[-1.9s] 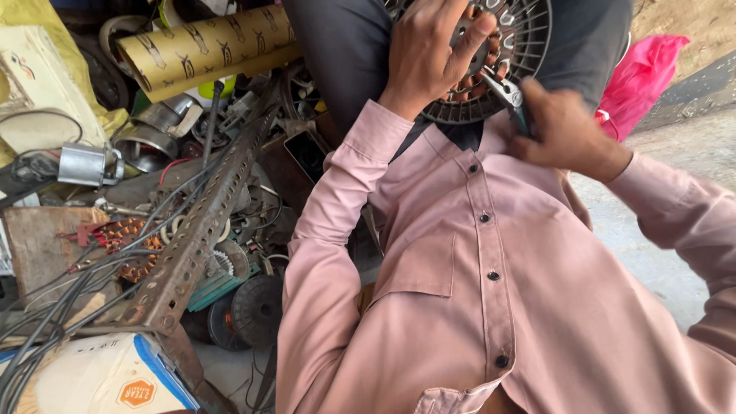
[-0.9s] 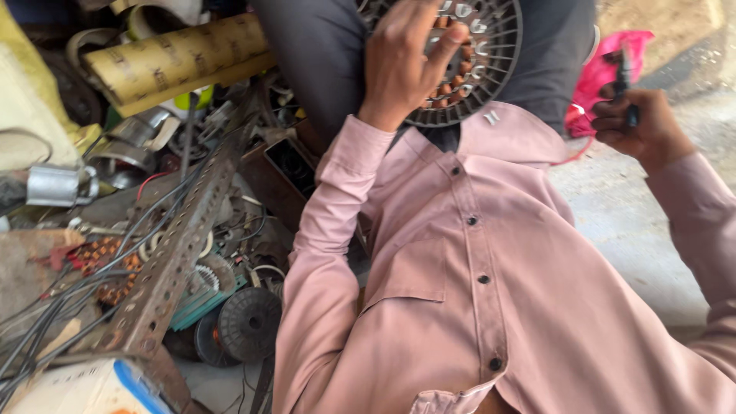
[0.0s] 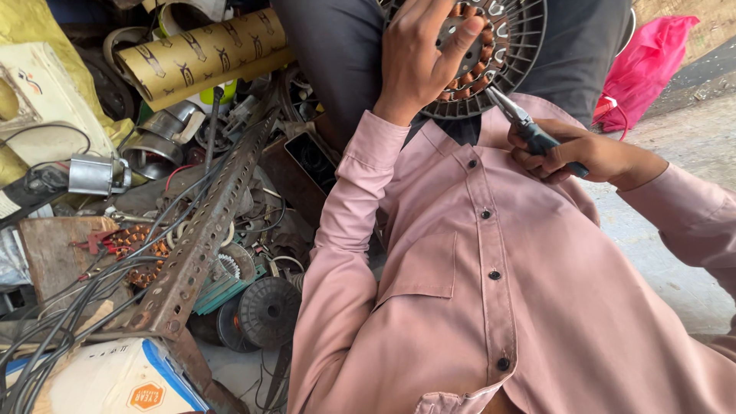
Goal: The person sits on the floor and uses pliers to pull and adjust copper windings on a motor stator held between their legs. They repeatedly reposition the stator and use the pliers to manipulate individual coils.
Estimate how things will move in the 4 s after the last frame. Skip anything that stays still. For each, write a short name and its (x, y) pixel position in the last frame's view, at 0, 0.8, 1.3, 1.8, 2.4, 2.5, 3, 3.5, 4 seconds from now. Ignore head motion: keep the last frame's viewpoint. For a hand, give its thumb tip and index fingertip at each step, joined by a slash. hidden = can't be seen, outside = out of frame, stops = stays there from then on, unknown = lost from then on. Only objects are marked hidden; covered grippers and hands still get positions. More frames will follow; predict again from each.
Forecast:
motor stator with copper coils in round black housing: (466, 44) (469, 36) (463, 39) (462, 40) (457, 29) (455, 34) (465, 31) (482, 33) (481, 30)
long-nose pliers with teal handles: (526, 127) (512, 95) (526, 86) (581, 74) (644, 70) (642, 73) (654, 48) (537, 48) (535, 45)
small copper wire coil: hidden hidden (493, 35) (571, 34) (636, 50) (635, 53) hidden hidden hidden
left hand: (479, 23)/(463, 5) (470, 4)/outside (464, 14)/outside (464, 14)/outside (514, 52)/(507, 22) (515, 47)/(511, 30) (517, 41)/(510, 42) (533, 55)/(523, 56) (550, 65)/(547, 56)
right hand: (550, 169)/(519, 151) (503, 147)/(515, 112) (531, 140)/(524, 111) (562, 123)/(565, 94) (635, 100)/(635, 88) (633, 95)/(633, 87) (627, 83)/(637, 56) (541, 90)/(568, 30) (590, 47)/(580, 35)

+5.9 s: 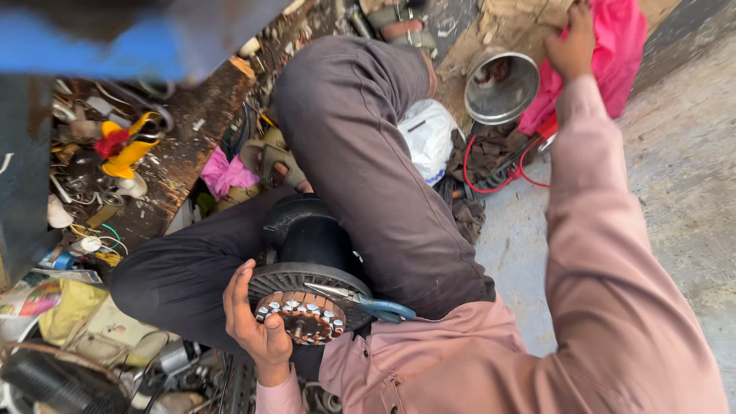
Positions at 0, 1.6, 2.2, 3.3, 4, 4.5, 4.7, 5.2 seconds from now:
motor stator with copper coils in round black housing: (305, 308) (357, 159) (330, 173) (238, 270) (344, 268) (342, 275) (339, 284) (344, 280)
long-nose pliers with teal handles: (366, 302) hidden hidden (423, 90) (457, 258) (454, 324) (458, 304) (462, 279)
left hand: (273, 316)/(248, 266) (346, 133)/(316, 112) (365, 181)/(279, 159) (321, 276)/(192, 291) (291, 246)/(273, 226) (294, 265)/(290, 225) (293, 274)/(292, 236) (312, 268)/(309, 241)
right hand: (543, 22)/outside (312, 215)/(289, 189) (357, 179)/(344, 150) (428, 88)/(421, 61) (533, 240)/(488, 219) (514, 303)/(488, 285) (526, 290)/(498, 273) (526, 261)/(523, 242)

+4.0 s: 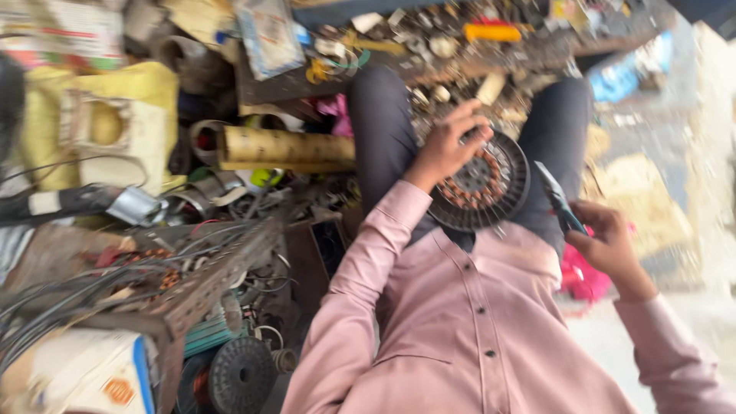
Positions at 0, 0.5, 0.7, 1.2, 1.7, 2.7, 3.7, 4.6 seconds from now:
long-nose pliers with teal handles: (558, 201) (537, 232) (538, 228) (547, 219) (529, 226) (526, 222) (615, 229) (531, 240)
left hand: (491, 134)/(485, 122) (495, 136)/(490, 130) (497, 136)/(491, 132) (504, 144)/(486, 145) (501, 148)/(487, 146) (502, 141)/(489, 143) (511, 171)/(503, 137) (510, 164)/(513, 137)
right hand: (573, 238)/(557, 215) (551, 262)/(539, 248) (558, 261)/(542, 250) (570, 241)/(566, 239) (543, 250)/(553, 253) (531, 263)/(529, 238) (616, 263)/(619, 255) (553, 283)/(528, 266)

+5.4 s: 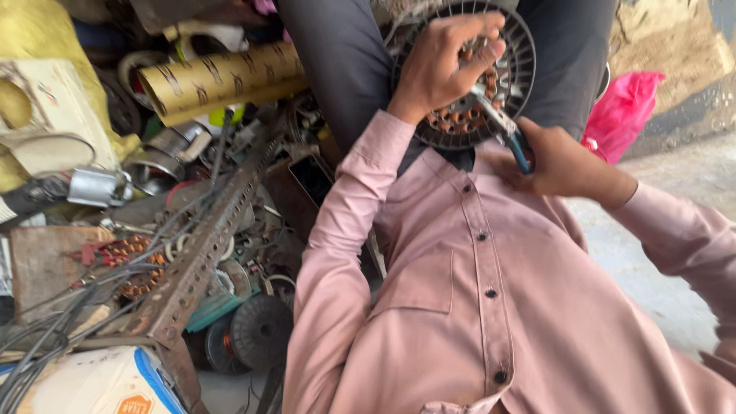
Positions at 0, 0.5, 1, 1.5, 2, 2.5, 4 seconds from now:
long-nose pliers with teal handles: (509, 132) (568, 97) (618, 122) (547, 153) (521, 159) (524, 158) (636, 95)
small copper wire coil: (478, 94) (545, 77) (612, 90) hidden hidden hidden hidden
left hand: (503, 49)/(503, 23) (499, 40)/(499, 29) (494, 36)/(494, 29) (494, 37)/(498, 31) (491, 33)/(497, 25) (493, 35)/(492, 34) (469, 31)/(470, 14)
right hand: (512, 168)/(522, 138) (582, 154)/(567, 128) (622, 146)/(613, 139) (577, 201)/(540, 177) (552, 202)/(518, 182) (554, 199)/(522, 179) (646, 137)/(640, 129)

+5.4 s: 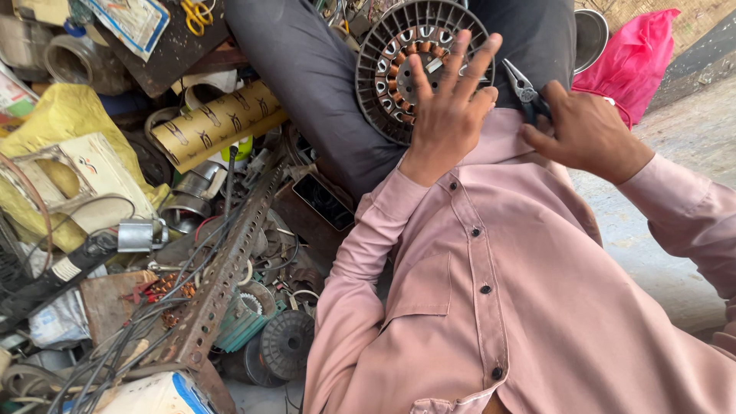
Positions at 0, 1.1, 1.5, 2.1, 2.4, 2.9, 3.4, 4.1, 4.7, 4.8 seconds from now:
motor stator with copper coils in round black housing: (425, 74) (419, 71) (424, 87) (411, 88) (414, 88) (407, 90) (408, 88) (409, 85) stops
long-nose pliers with teal handles: (528, 95) (521, 99) (533, 96) (538, 106) (521, 112) (503, 104) (505, 105) (520, 103) (510, 110) (504, 114)
left hand: (492, 94)/(485, 102) (372, 84)/(346, 43) (396, 49)/(372, 5) (420, 61)/(412, 23) (423, 66)/(416, 51) (419, 62)/(414, 64) unknown
right hand: (527, 128)/(558, 107) (624, 50)/(622, 41) (519, 132)/(542, 112) (534, 127)/(542, 118) (519, 133)/(522, 123) (503, 132)/(481, 103) (500, 123)/(483, 98) (527, 146)/(503, 129) (506, 145)/(508, 126) (502, 157)/(497, 144)

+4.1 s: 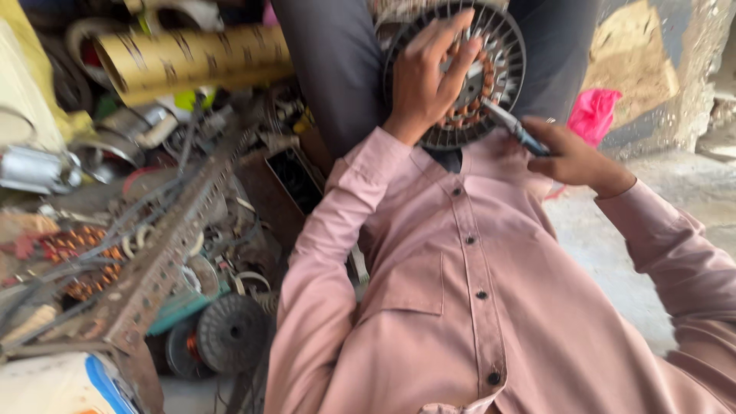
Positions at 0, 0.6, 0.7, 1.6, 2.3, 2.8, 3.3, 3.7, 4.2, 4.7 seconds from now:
long-nose pliers with teal handles: (517, 130) (505, 134) (502, 136) (524, 113) (510, 118) (509, 114) (512, 123) (506, 117) (510, 130) (536, 114)
right hand: (528, 169)/(510, 148) (507, 164)/(512, 147) (507, 174)/(502, 161) (530, 125)/(536, 110) (520, 155)/(526, 133) (523, 120)/(534, 109) (525, 158)/(512, 128) (536, 152)/(525, 105) (524, 169)/(511, 131) (553, 144)/(559, 117)

